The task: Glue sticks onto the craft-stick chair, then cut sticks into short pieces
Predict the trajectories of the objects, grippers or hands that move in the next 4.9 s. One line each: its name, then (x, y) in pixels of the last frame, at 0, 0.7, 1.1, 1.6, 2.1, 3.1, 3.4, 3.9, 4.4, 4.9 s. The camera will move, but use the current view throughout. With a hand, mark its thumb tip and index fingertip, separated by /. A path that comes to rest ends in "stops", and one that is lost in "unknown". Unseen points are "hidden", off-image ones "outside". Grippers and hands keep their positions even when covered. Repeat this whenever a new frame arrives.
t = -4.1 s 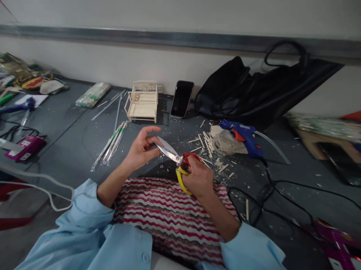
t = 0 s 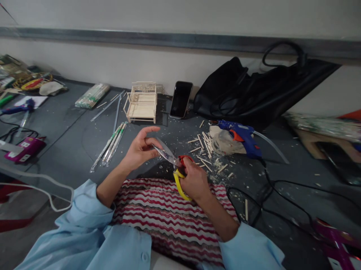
scissors with red and yellow handles: (178, 164) (186, 157) (187, 156) (184, 157) (184, 159) (179, 161) stops
left hand: (162, 152)/(158, 130) (155, 145)/(158, 140) (150, 150)/(154, 151) (163, 155)/(163, 156) (165, 148)/(162, 148) (165, 149)/(158, 140) (165, 149)/(159, 139) (164, 149)/(158, 136) stops
right hand: (179, 172)/(180, 169) (184, 164)/(187, 165) (182, 162)/(188, 166) (181, 165)/(184, 164) (182, 166)/(184, 163) (181, 166)/(184, 164) (182, 166)/(183, 166) (181, 166)/(184, 164) stops

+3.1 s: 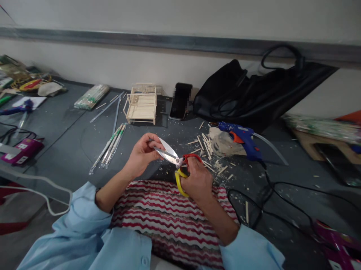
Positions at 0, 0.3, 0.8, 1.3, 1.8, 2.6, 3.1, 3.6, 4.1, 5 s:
left hand: (165, 152)/(158, 142) (165, 151)/(159, 141) (164, 151)/(158, 137) (165, 151)/(157, 136) (163, 151)/(157, 135) (164, 148)/(159, 135) (164, 149)/(159, 134) (164, 149)/(158, 133) (162, 147)/(160, 136) (164, 149)/(164, 144)

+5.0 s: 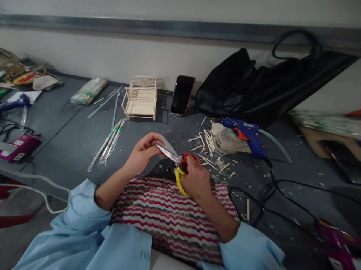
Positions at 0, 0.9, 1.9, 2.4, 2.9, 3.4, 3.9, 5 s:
scissors with red and yellow handles: (180, 160) (180, 161) (181, 160) (182, 160) (182, 160) (181, 161) (181, 161) (186, 155)
left hand: (164, 147)/(164, 141) (167, 151)/(167, 150) (166, 151)/(166, 150) (166, 149)/(166, 152) (167, 149)/(167, 149) (165, 149)/(167, 149) (164, 149)/(165, 151) (159, 144)/(161, 144)

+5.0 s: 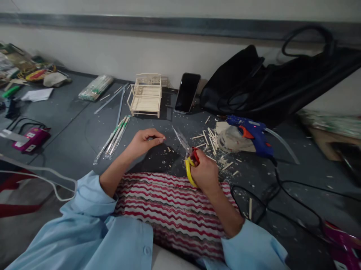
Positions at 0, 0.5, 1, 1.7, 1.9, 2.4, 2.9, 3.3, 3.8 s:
scissors with red and yellow handles: (190, 152) (183, 157) (183, 157) (183, 157) (183, 158) (193, 150) stops
left hand: (163, 140)/(165, 140) (169, 145)/(169, 145) (169, 145)/(170, 146) (168, 145)/(170, 147) (168, 144)/(169, 147) (159, 140)/(159, 142) (157, 143)/(155, 145) (158, 137)/(159, 138) (156, 142)/(156, 143)

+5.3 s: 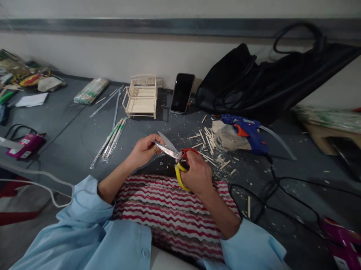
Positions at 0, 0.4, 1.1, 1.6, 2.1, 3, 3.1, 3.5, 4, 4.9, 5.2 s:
left hand: (163, 144)/(163, 146) (163, 144)/(162, 147) (165, 144)/(161, 146) (164, 146)/(162, 150) (163, 146)/(161, 148) (164, 149)/(165, 149) (164, 149)/(164, 149) (164, 150)/(165, 151) (163, 150)/(164, 151) (162, 149)/(164, 150) (161, 150)/(161, 155)

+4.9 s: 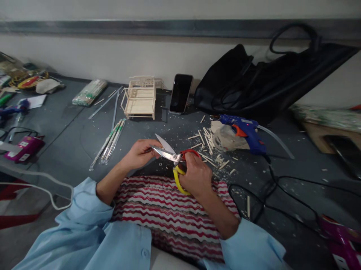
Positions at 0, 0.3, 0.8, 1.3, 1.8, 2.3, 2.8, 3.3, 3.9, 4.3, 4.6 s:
scissors with red and yellow handles: (178, 158) (177, 158) (176, 160) (176, 160) (176, 159) (189, 152) (185, 153) (184, 156) (181, 158) stops
left hand: (161, 150)/(163, 151) (161, 151)/(160, 156) (161, 153)/(159, 156) (160, 152)/(159, 155) (160, 150)/(158, 155) (151, 147)/(152, 149) (160, 152)/(161, 150) (163, 142)/(163, 145) (163, 144)/(163, 146) stops
right hand: (181, 166)/(183, 161) (181, 166)/(182, 161) (179, 167)/(181, 164) (178, 167)/(180, 165) (178, 166)/(181, 165) (186, 158)/(189, 158) (185, 160)/(186, 158) (183, 162)/(185, 158) (183, 165)/(184, 159) (185, 163)/(185, 160) (183, 162)/(185, 160)

